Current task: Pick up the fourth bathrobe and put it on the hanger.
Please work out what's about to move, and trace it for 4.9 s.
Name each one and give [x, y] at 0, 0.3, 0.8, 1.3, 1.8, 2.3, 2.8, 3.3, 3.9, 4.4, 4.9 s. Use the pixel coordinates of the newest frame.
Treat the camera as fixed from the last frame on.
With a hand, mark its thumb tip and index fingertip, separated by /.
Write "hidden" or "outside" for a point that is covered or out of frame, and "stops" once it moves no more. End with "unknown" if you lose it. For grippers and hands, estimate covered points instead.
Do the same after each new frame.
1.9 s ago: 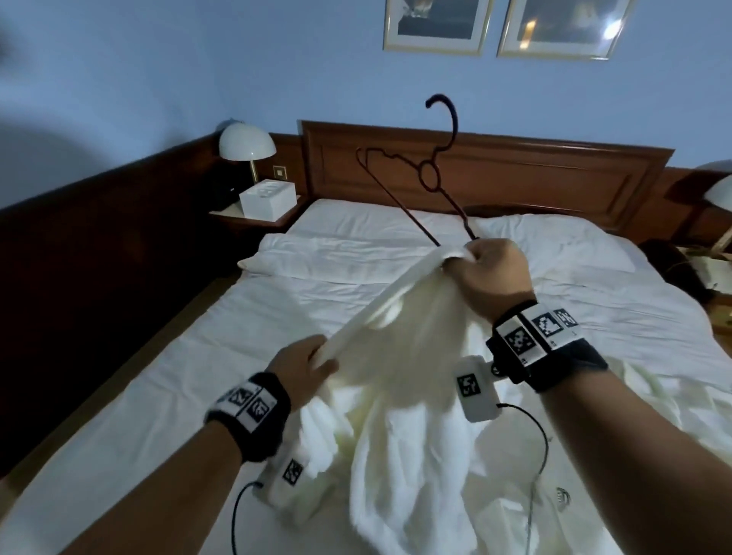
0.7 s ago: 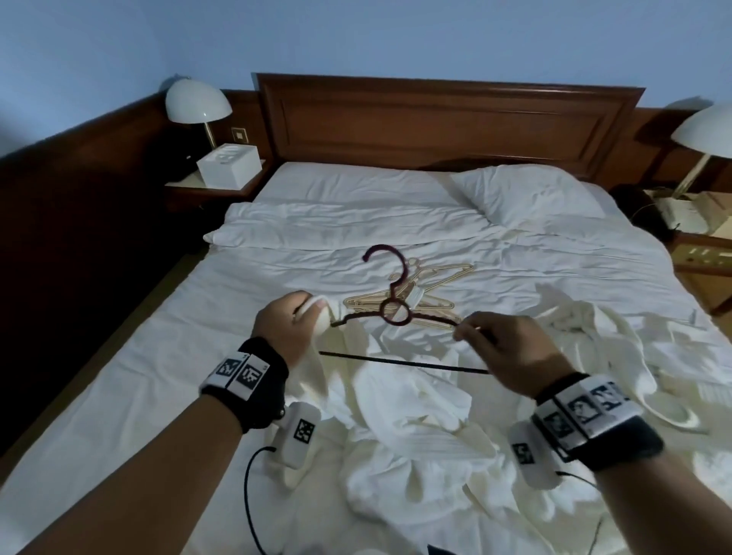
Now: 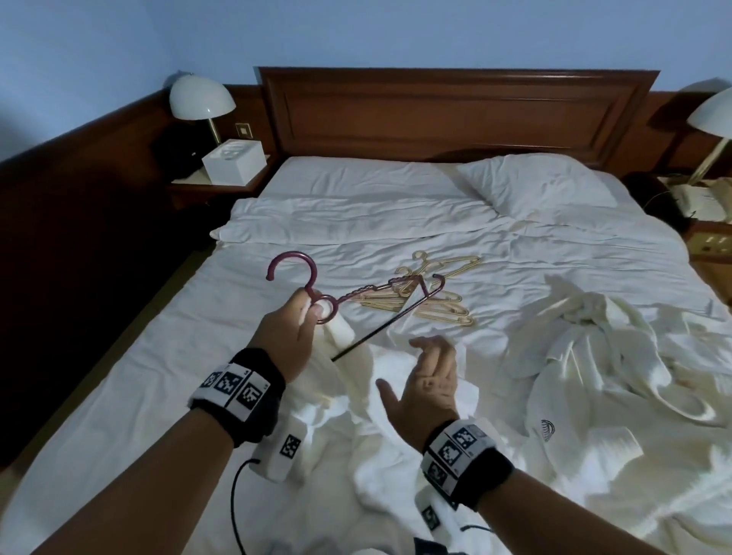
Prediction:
white bathrobe: [366, 441] [365, 419] [389, 366] [401, 403] [382, 414] [396, 453] [389, 460] [387, 467] [391, 467] [413, 458] [350, 451]
dark red plastic hanger: [327, 314] [326, 300] [298, 292] [343, 315] [392, 342] [390, 370] [385, 389] [379, 386] [375, 394] [396, 373] [294, 304]
left hand: [318, 305]/[320, 304] [311, 288]/[330, 272] [290, 286]/[288, 246] [314, 285]/[315, 280] [270, 285]/[280, 287] [341, 379]/[354, 368] [329, 365]/[338, 358] [342, 351]/[341, 355] [355, 360]/[363, 354] [335, 360]/[337, 345] [236, 330]/[218, 359]
right hand: [376, 384]/[409, 344] [407, 358]/[410, 354] [430, 267]/[440, 275] [384, 303]/[375, 293] [416, 344]/[412, 343] [412, 349]/[425, 360] [403, 376]/[418, 379] [397, 378]/[412, 388] [387, 384]/[404, 394] [418, 361]/[431, 370] [373, 350]/[339, 353]

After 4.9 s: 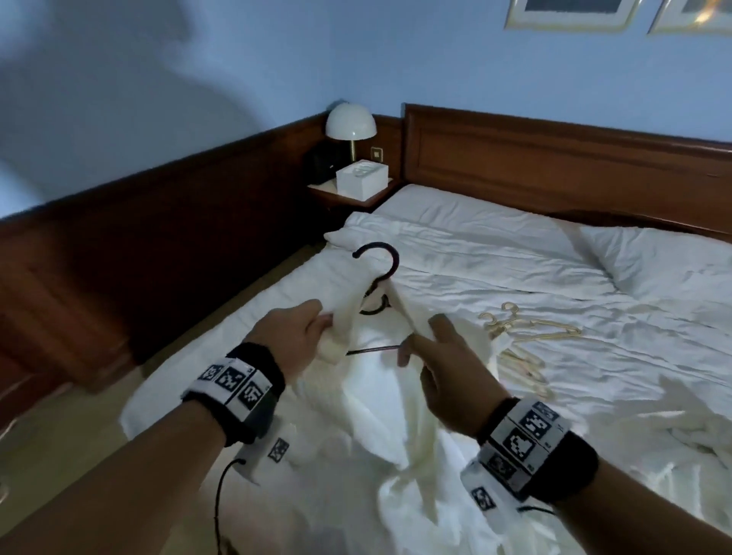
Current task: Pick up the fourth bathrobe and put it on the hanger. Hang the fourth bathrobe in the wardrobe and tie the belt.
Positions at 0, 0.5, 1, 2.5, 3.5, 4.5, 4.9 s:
white bathrobe: [383, 441] outside hidden hidden hidden hidden hidden
dark red plastic hanger: [375, 307] outside hidden hidden hidden hidden hidden
left hand: [328, 312]/[309, 329] outside unknown
right hand: [428, 367]/[398, 358] outside unknown

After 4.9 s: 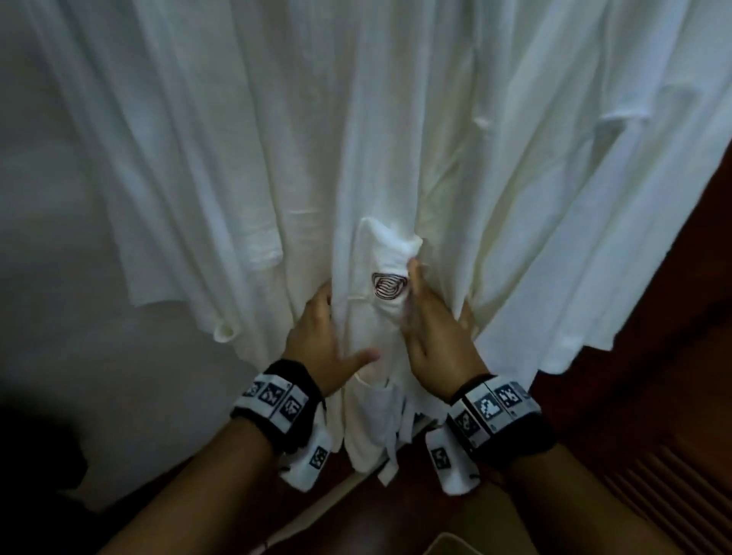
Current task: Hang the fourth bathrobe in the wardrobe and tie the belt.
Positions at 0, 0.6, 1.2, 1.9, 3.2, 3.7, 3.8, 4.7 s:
white bathrobe: [320, 206] [333, 222] [311, 241] [358, 239] [306, 256] [330, 260] [330, 261] [261, 261]
left hand: [383, 354]/[338, 284] [376, 359]/[351, 343] [327, 357]/[329, 339] [370, 346]/[353, 354] [301, 374]/[259, 335] [311, 400]/[293, 356] [299, 402]/[286, 361] [61, 363]/[47, 367]
right hand: [406, 328]/[411, 263] [425, 327]/[417, 322] [385, 380]/[380, 361] [426, 381]/[431, 393] [377, 398]/[373, 400] [410, 398]/[413, 398] [413, 395]/[420, 393] [439, 358]/[428, 349]

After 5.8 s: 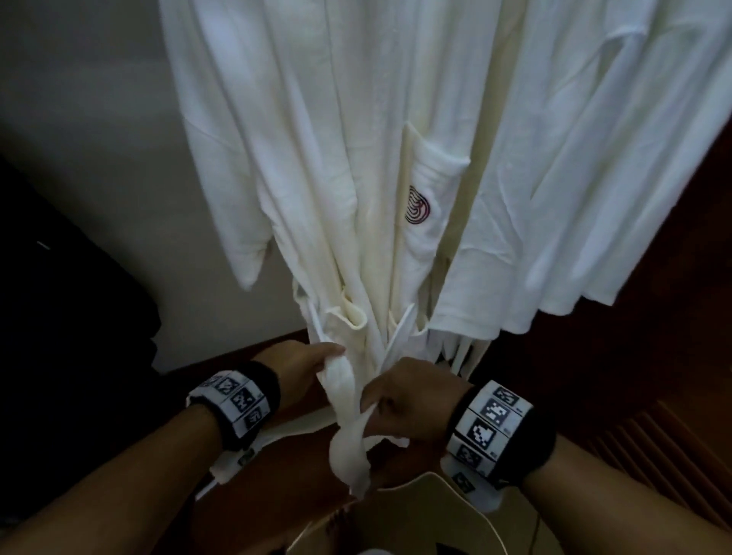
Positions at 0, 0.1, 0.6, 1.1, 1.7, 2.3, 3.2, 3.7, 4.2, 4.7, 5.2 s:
white bathrobe: [337, 206] [339, 216] [352, 220] [336, 201] [281, 180] [301, 184] [290, 174] [285, 183] [292, 180] [297, 160] [324, 153]
left hand: [322, 364]/[343, 348] [343, 367]/[346, 355] [364, 390]/[370, 401] [333, 342]/[332, 355] [261, 335]/[261, 337] [229, 319]/[229, 329] [246, 322]/[241, 331] [245, 291]/[252, 298] [240, 289]/[248, 297] [230, 250]/[234, 242] [239, 268]/[240, 264]
right hand: [358, 425]/[358, 414] [354, 452]/[372, 446] [357, 407]/[381, 407] [352, 352]/[380, 324] [297, 179]/[276, 122] [306, 325]/[311, 333] [309, 272]/[314, 252] [279, 362]/[289, 323] [276, 333]/[281, 342] [355, 263]/[363, 303] [409, 328]/[416, 332]

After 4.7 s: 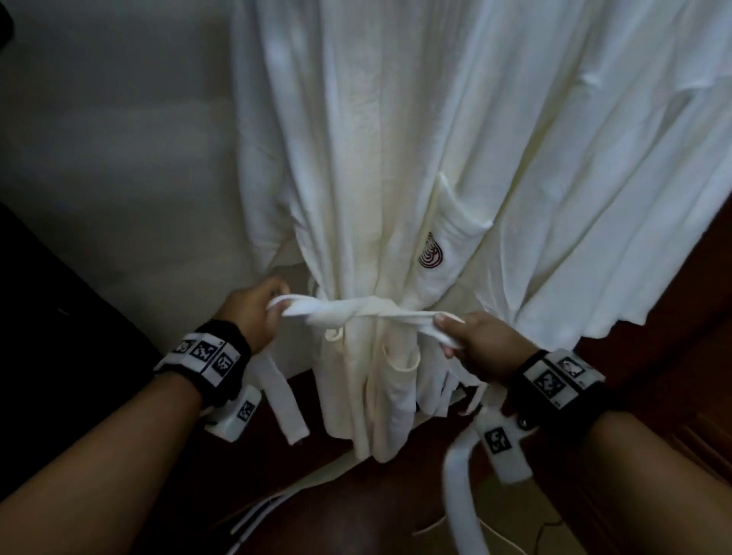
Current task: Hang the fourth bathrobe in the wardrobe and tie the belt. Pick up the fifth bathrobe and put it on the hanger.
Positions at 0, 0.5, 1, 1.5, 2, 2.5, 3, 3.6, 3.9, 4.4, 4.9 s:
white bathrobe: [366, 206] [373, 194] [389, 101] [427, 46] outside outside outside [511, 40] [511, 40] hidden hidden
left hand: [283, 302]/[286, 292] [283, 317]/[281, 313] outside outside outside outside outside outside outside unknown
right hand: [435, 309]/[448, 352] [477, 369]/[480, 372] outside outside outside outside outside outside outside unknown

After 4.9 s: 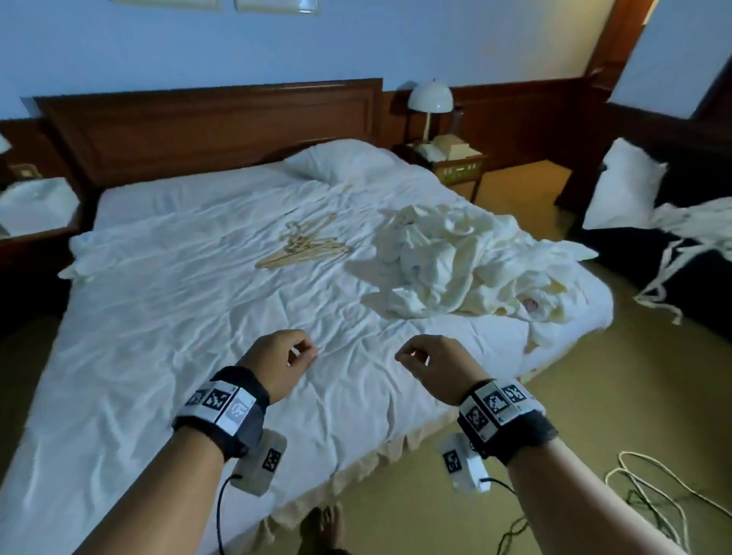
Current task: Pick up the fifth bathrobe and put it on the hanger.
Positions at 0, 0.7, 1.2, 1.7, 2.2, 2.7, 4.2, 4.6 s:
white bathrobe: [440, 261] [440, 261] [437, 258] [432, 232] [393, 247] [224, 325] [290, 315] [291, 307]
left hand: [316, 349]/[313, 356] [414, 242]/[413, 245] [406, 240]/[409, 241] [421, 243]/[434, 216] [366, 234]/[373, 242] [175, 243]/[169, 260] [236, 260]/[236, 263] [238, 262]/[241, 256]
right hand: [402, 355]/[399, 361] [481, 264]/[477, 265] [468, 246]/[482, 253] [445, 246]/[435, 245] [389, 241]/[392, 247] [233, 248]/[232, 256] [304, 256]/[299, 255] [303, 243]/[299, 244]

